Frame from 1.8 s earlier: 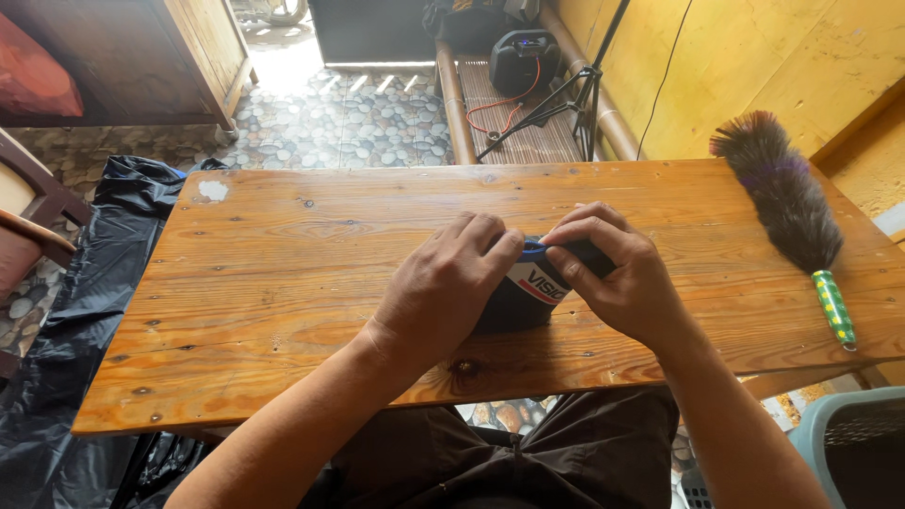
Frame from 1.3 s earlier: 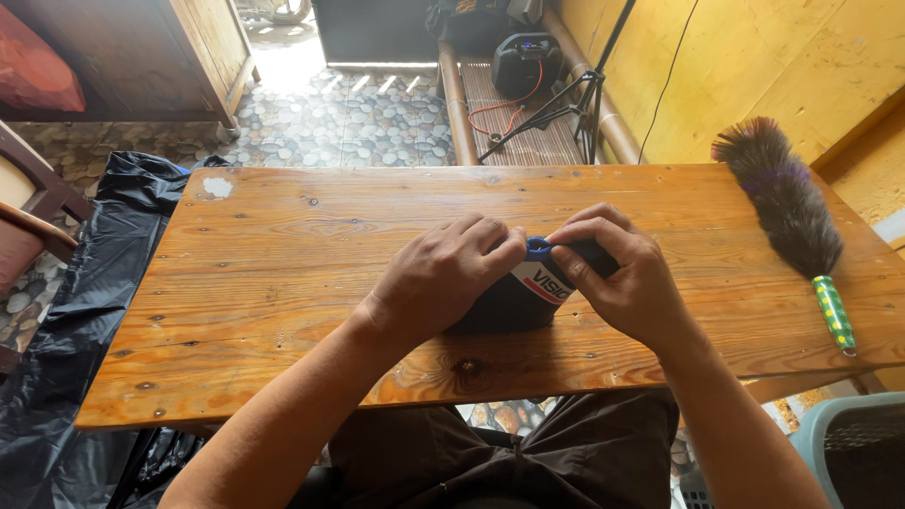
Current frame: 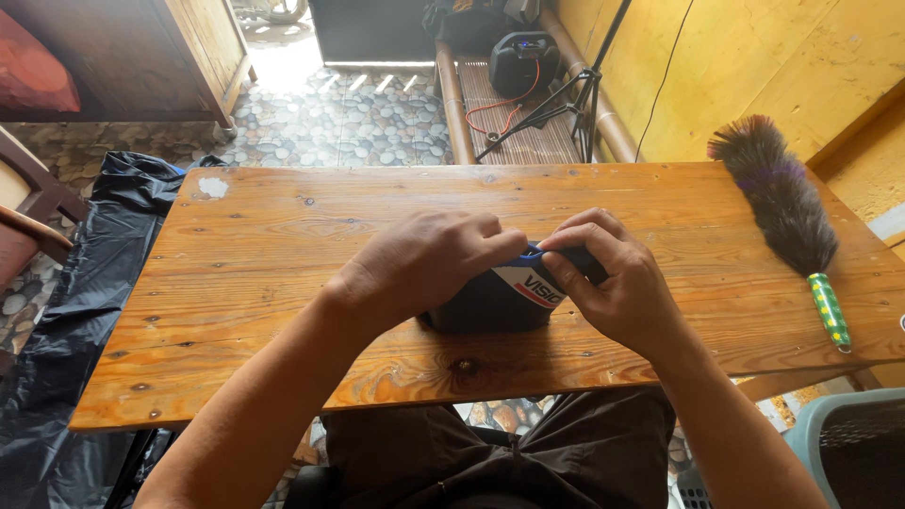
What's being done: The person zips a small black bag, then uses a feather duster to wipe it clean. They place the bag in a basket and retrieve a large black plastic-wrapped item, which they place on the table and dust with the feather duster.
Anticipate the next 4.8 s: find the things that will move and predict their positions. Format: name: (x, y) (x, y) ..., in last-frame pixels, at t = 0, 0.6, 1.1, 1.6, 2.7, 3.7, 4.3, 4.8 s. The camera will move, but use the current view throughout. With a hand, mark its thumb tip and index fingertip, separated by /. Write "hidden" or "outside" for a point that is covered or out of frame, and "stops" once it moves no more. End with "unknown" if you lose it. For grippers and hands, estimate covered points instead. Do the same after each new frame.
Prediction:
small black zip pouch with VISION label: (506, 293) (509, 297) (524, 302) (524, 307) (520, 239) (516, 243) (502, 237) (497, 239)
feather duster with green handle: (788, 213) (788, 213) (788, 213) (788, 213) (788, 213) (788, 213) (756, 211) (591, 248)
left hand: (478, 250)/(512, 256) (521, 258)/(545, 251) (559, 262)/(584, 251) (586, 261)/(602, 227) (494, 191)/(475, 211) (468, 193)/(470, 216) (450, 192)/(464, 204) (457, 200)/(463, 204)
right hand: (549, 265)/(549, 256) (550, 271)/(553, 227) (548, 277)/(577, 226) (546, 269)/(565, 238) (569, 195)/(544, 216) (602, 205)/(606, 206) (797, 282)/(820, 274) (653, 357)/(628, 310)

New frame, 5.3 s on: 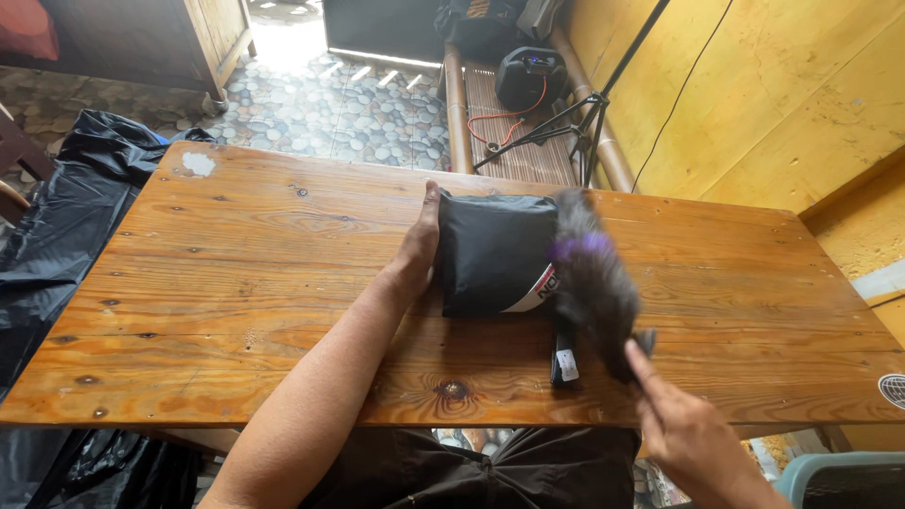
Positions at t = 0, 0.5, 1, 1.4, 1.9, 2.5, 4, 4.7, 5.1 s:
small black zip pouch with VISION label: (498, 254) (498, 257) (528, 232) (548, 278) (562, 285) (564, 280) (501, 238) (554, 246) (671, 309)
feather duster with green handle: (598, 290) (590, 289) (623, 281) (632, 297) (636, 283) (649, 276) (670, 250) (698, 249) (698, 249)
left hand: (434, 189)/(480, 208) (466, 208)/(465, 218) (500, 250)/(483, 192) (500, 285)/(531, 267) (536, 279)/(545, 263) (514, 274)/(530, 271) (469, 216)/(464, 221) (515, 232)/(502, 227) (600, 295)/(604, 289)
right hand: (635, 415)/(627, 356) (647, 408)/(634, 351) (687, 402)/(677, 352) (731, 414)/(699, 376) (719, 393)/(704, 354) (724, 362)/(713, 342) (717, 327)/(719, 305) (652, 286)/(661, 267) (762, 333)/(761, 315)

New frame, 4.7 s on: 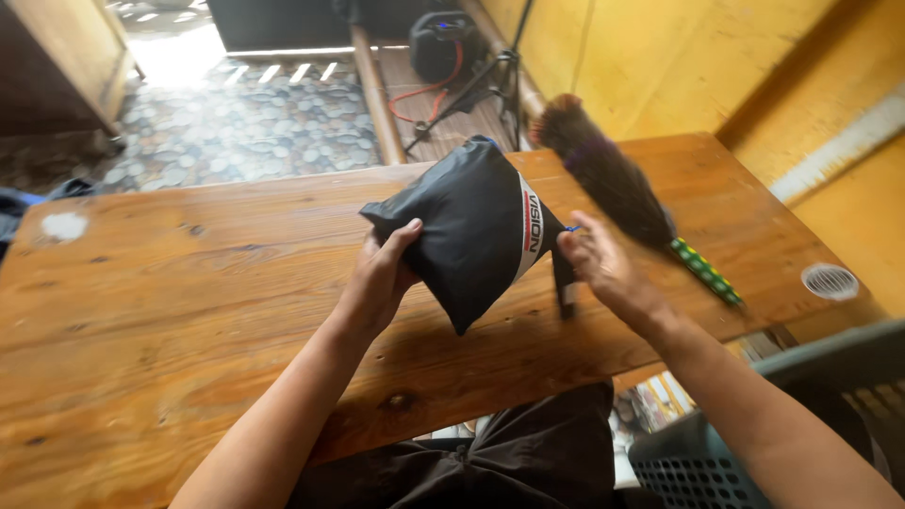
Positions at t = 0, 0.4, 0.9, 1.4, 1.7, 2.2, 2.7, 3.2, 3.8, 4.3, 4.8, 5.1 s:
small black zip pouch with VISION label: (467, 229) (590, 266) (866, 378) outside (888, 443) (826, 447) hidden hidden hidden hidden hidden hidden
large folded black plastic garment with silver stripe: (17, 205) (17, 205) (17, 205) (17, 205) (17, 205) (17, 205) (17, 205) (17, 205) outside outside outside outside
left hand: (418, 226)/(411, 221) (514, 273)/(520, 264) (784, 406)/(749, 380) outside/(863, 473) outside outside/(777, 502) (272, 431)/(253, 395) (214, 429)/(211, 394) outside outside outside outside
right hand: (566, 249)/(578, 224) (677, 270)/(676, 250) outside outside (853, 446)/outside (803, 462)/(855, 461) (500, 390)/(497, 344) (215, 478)/(214, 427) outside outside outside outside

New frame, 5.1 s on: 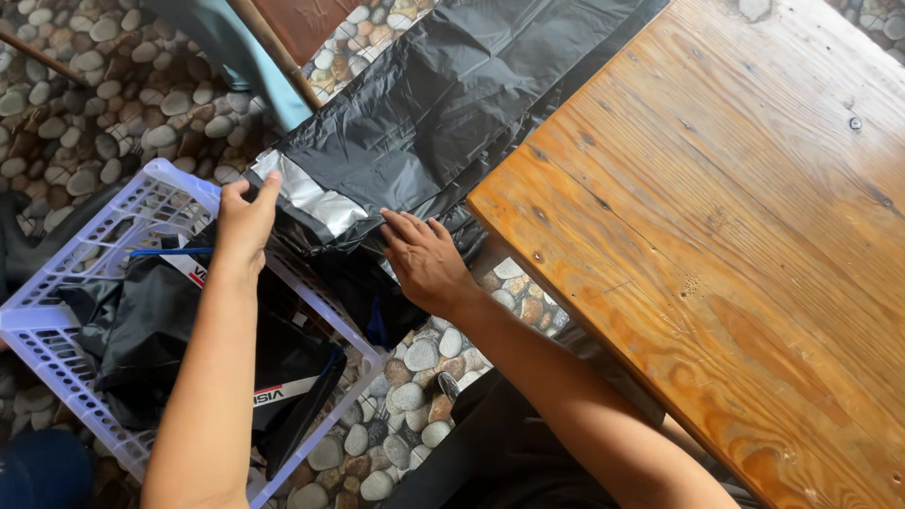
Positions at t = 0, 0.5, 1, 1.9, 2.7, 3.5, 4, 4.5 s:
large folded black plastic garment with silver stripe: (445, 106) (447, 110) (445, 94) (459, 106) (459, 102) (457, 105) (443, 111) (416, 130)
left hand: (279, 181)/(247, 193) (291, 172)/(284, 200) (298, 170)/(284, 181) (315, 188)/(289, 187) (300, 157)/(287, 157) (320, 199)/(318, 213) (318, 187)/(294, 192) (270, 190)/(255, 192)
right hand: (386, 261)/(382, 236) (385, 284)/(381, 260) (451, 218)/(453, 222) (424, 213)/(458, 220) (426, 221)/(446, 230) (402, 238)/(429, 246) (432, 194)/(445, 229) (460, 228)/(461, 260)

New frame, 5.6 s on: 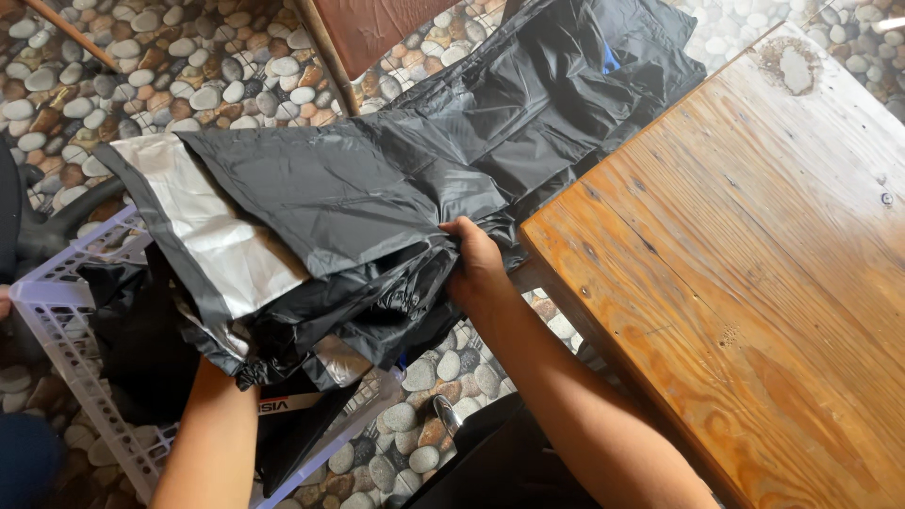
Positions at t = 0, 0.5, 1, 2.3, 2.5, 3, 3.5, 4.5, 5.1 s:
large folded black plastic garment with silver stripe: (431, 177) (432, 167) (440, 177) (544, 165) (768, 207) outside outside outside outside
left hand: (243, 216)/(269, 202) (345, 266)/(334, 232) (335, 255)/(359, 299) (45, 241)/(72, 134) (472, 166)/(416, 121) (836, 317)/(757, 294) (904, 453)/outside outside outside
right hand: (440, 236)/(444, 237) (425, 224)/(433, 231) (397, 262)/(408, 267) (695, 139)/(721, 112) outside outside outside outside outside

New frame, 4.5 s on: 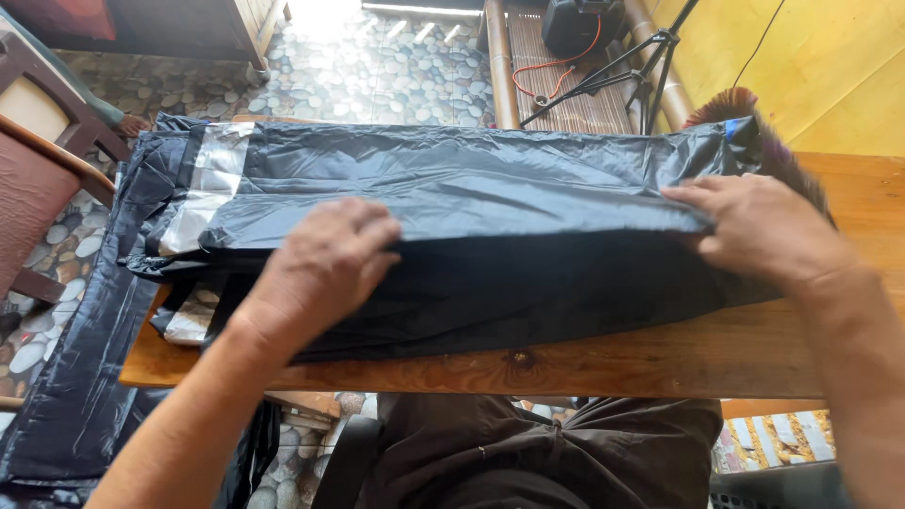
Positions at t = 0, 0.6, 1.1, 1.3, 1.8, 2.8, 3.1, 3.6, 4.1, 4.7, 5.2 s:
feather duster with green handle: (781, 163) (781, 163) (781, 163) (781, 163) (781, 163) (781, 163) (828, 207) outside (800, 218) (876, 220) (644, 242)
large folded black plastic garment with silver stripe: (474, 226) (475, 223) (487, 221) (484, 223) (478, 229) (461, 236) (454, 239) (459, 242) (479, 235) (488, 240) (534, 253)
left hand: (394, 263)/(395, 238) (483, 271)/(471, 250) (514, 262)/(497, 238) (519, 258)/(499, 237) (418, 342)/(383, 259) (413, 331)/(380, 303) (406, 334)/(383, 299) (407, 329)/(391, 293) (426, 330)/(414, 292) (413, 324)/(425, 294) (475, 348)/(451, 299)
right hand: (699, 246)/(661, 185) (597, 208)/(577, 181) (580, 240)/(559, 189) (542, 243)/(525, 214) (547, 294)/(525, 267) (747, 218)/(793, 206) (832, 265)/(856, 267) (892, 278)/outside (773, 355)/(787, 300) (805, 389)/(832, 327) (656, 414)/(653, 346)

